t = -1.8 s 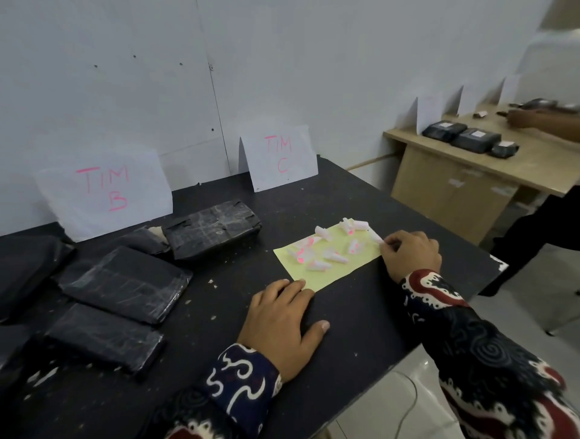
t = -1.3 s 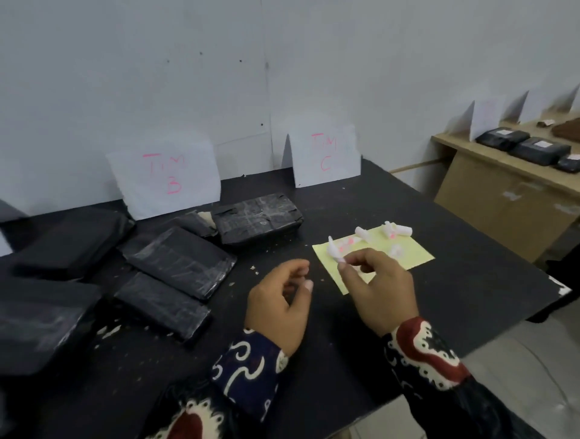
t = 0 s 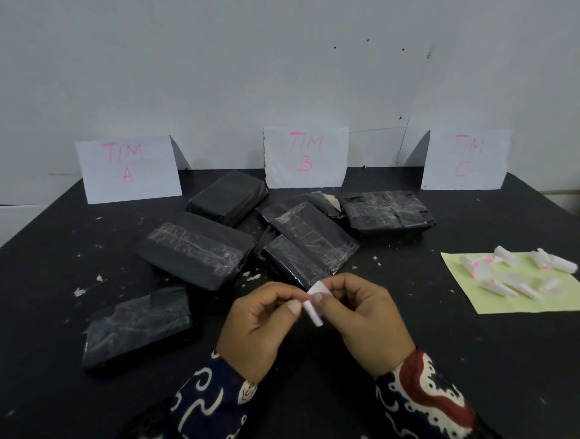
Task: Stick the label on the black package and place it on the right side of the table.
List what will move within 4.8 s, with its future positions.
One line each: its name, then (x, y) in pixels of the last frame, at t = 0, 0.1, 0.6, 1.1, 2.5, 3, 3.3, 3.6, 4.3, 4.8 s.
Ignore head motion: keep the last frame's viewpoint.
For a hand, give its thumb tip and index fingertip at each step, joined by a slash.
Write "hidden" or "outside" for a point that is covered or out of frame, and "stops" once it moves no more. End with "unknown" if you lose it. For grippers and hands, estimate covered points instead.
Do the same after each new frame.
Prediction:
small narrow black package: (295, 262) (295, 262) (311, 276) (300, 313) (294, 320) (294, 320) (294, 320) (294, 320) (303, 319) (387, 275)
white label with pink writing: (315, 300) (319, 301) (353, 294) (341, 293) (296, 312) (293, 314) (297, 315) (295, 315) (304, 314) (390, 268)
left hand: (297, 304)/(310, 299) (308, 303)/(311, 304) (313, 263)/(292, 221) (299, 306)/(281, 284) (286, 306)/(284, 302) (277, 317)/(282, 303) (275, 319)/(281, 302) (282, 350)/(286, 312) (300, 346)/(294, 293) (326, 324)/(324, 282)
right hand: (314, 297)/(312, 296) (313, 298)/(313, 297) (348, 289)/(348, 285) (337, 288)/(332, 287) (306, 299)/(301, 275) (305, 323)/(306, 301) (301, 335)/(323, 304) (303, 345)/(305, 308) (316, 337)/(314, 294) (412, 287)/(406, 253)

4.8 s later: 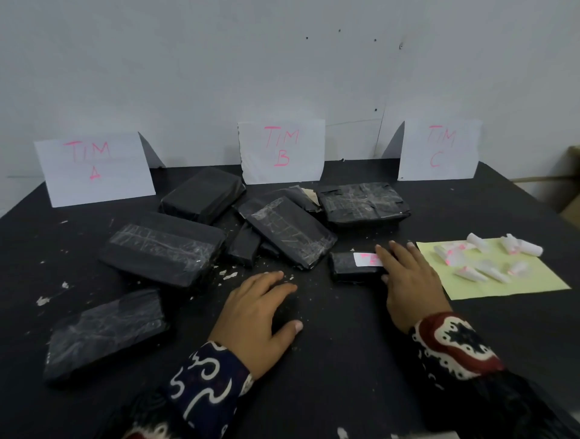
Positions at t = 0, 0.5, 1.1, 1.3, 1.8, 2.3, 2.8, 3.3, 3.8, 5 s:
flat black taped package: (290, 231) (297, 232) (286, 218) (275, 266) (277, 311) (293, 312) (282, 317) stops
white label with pink writing: (471, 273) (471, 273) (471, 273) (471, 273) (471, 273) (471, 273) (471, 273) (475, 268) (466, 267) (303, 299)
left hand: (303, 319)/(301, 277) (273, 216)/(270, 206) (260, 198)/(253, 189) (247, 255)/(240, 239) (254, 319)/(240, 301) (288, 303)/(278, 286) (469, 322)/(455, 303) (487, 338)/(456, 290) (437, 284)/(436, 276) (289, 305)/(294, 300)
right hand: (389, 277)/(382, 244) (342, 298)/(343, 279) (343, 297)/(345, 280) (339, 293)/(343, 268) (300, 348)/(294, 322) (361, 312)/(354, 300) (496, 281)/(492, 275) (485, 273)/(483, 270) (467, 274)/(472, 270) (319, 297)/(319, 281)

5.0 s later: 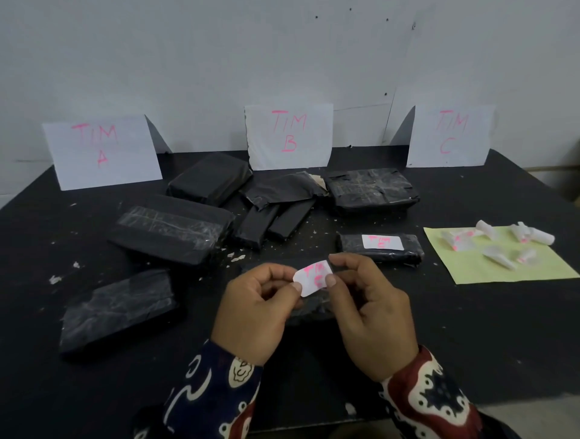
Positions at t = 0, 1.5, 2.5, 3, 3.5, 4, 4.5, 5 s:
flat black taped package: (304, 303) (304, 303) (304, 303) (304, 303) (304, 303) (295, 286) (368, 236) (382, 236)
white label with pink writing: (313, 278) (292, 276) (286, 278) (285, 280) (286, 280) (294, 270) (371, 228) (374, 224)
left hand: (298, 285)/(303, 279) (281, 266)/(276, 274) (279, 300)/(271, 280) (269, 304)/(276, 276) (280, 331)/(279, 273) (287, 311)/(281, 274) (317, 318)/(317, 269) (332, 245)/(322, 230)
right hand: (329, 277)/(329, 260) (304, 263)/(303, 246) (282, 293)/(304, 279) (283, 300)/(301, 281) (285, 309)/(302, 287) (316, 304)/(299, 283) (392, 265)/(381, 241) (404, 278)/(425, 232)

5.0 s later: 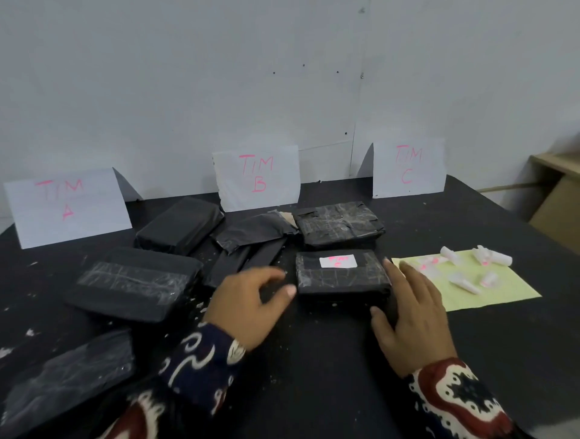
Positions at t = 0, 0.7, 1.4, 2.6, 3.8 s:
thick black heavily taped package: (338, 224) (345, 220) (285, 293) (255, 337) (252, 326)
left hand: (296, 289)/(288, 273) (331, 235)/(329, 219) (246, 343)/(247, 308) (252, 397)/(234, 318) (471, 360)/(444, 317)
right hand: (375, 314)/(388, 266) (379, 322)/(389, 300) (391, 302)/(390, 282) (349, 331)/(346, 306) (465, 283)/(469, 283)

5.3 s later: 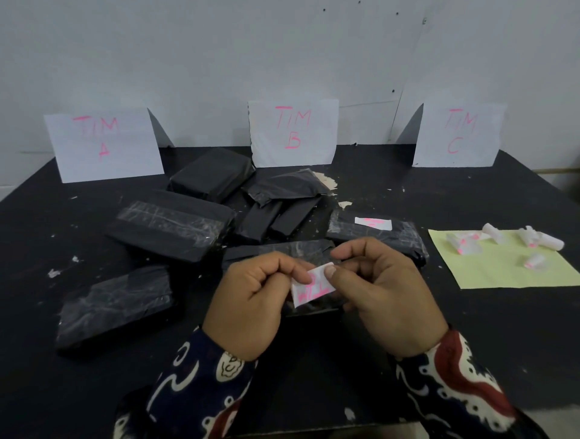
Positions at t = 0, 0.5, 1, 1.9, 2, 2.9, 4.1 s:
thick black heavily taped package: (285, 267) (285, 267) (285, 267) (285, 267) (285, 267) (285, 267) (278, 281)
white label with pink writing: (313, 284) (297, 280) (302, 313) (286, 260) (286, 260) (282, 263) (290, 263)
left hand: (287, 275)/(311, 281) (281, 267)/(269, 227) (306, 273)/(274, 207) (260, 254)/(279, 253) (261, 254)/(278, 252) (284, 328)/(270, 265) (270, 320)/(256, 249)
right hand: (327, 268)/(334, 260) (309, 286)/(311, 279) (308, 284)/(302, 261) (297, 256)/(302, 253) (297, 257)/(302, 255) (281, 282)/(294, 261) (293, 319)/(285, 285)

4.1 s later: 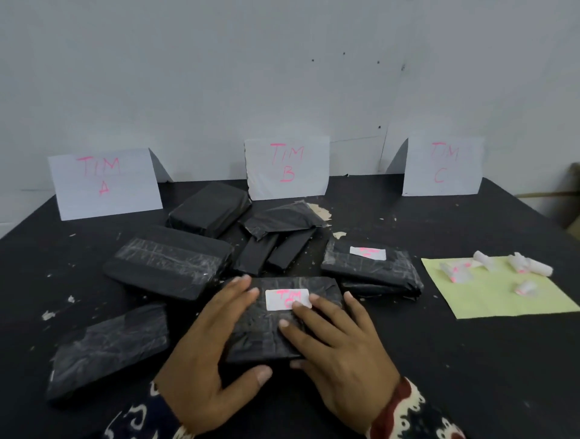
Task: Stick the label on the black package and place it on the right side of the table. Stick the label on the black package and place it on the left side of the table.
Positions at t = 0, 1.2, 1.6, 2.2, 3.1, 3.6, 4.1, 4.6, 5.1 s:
thick black heavily taped package: (276, 319) (380, 229) stops
large black package with tape stripe: (168, 262) (168, 262) (174, 262) (217, 265) (287, 327) (299, 326) stops
white label with pink writing: (287, 299) (382, 217) stops
white label with pink writing: (454, 272) (454, 272) (454, 272) (454, 272) (454, 272) (454, 272) (456, 271) (472, 259) (459, 277)
left hand: (268, 360)/(253, 287) (284, 305)/(283, 297) (143, 255)/(110, 247) (152, 270)/(146, 260) (235, 332)/(212, 296) (480, 352)/(470, 321) (481, 349)/(462, 315) (481, 348)/(464, 310) (450, 310)/(447, 273)
right hand: (292, 358)/(283, 322) (314, 257)/(311, 239) (255, 321)/(249, 307) (268, 321)/(287, 263) (354, 365)/(366, 315) (486, 322)/(483, 313) (448, 270)/(455, 270) (471, 259)/(468, 266) (461, 280)/(450, 276)

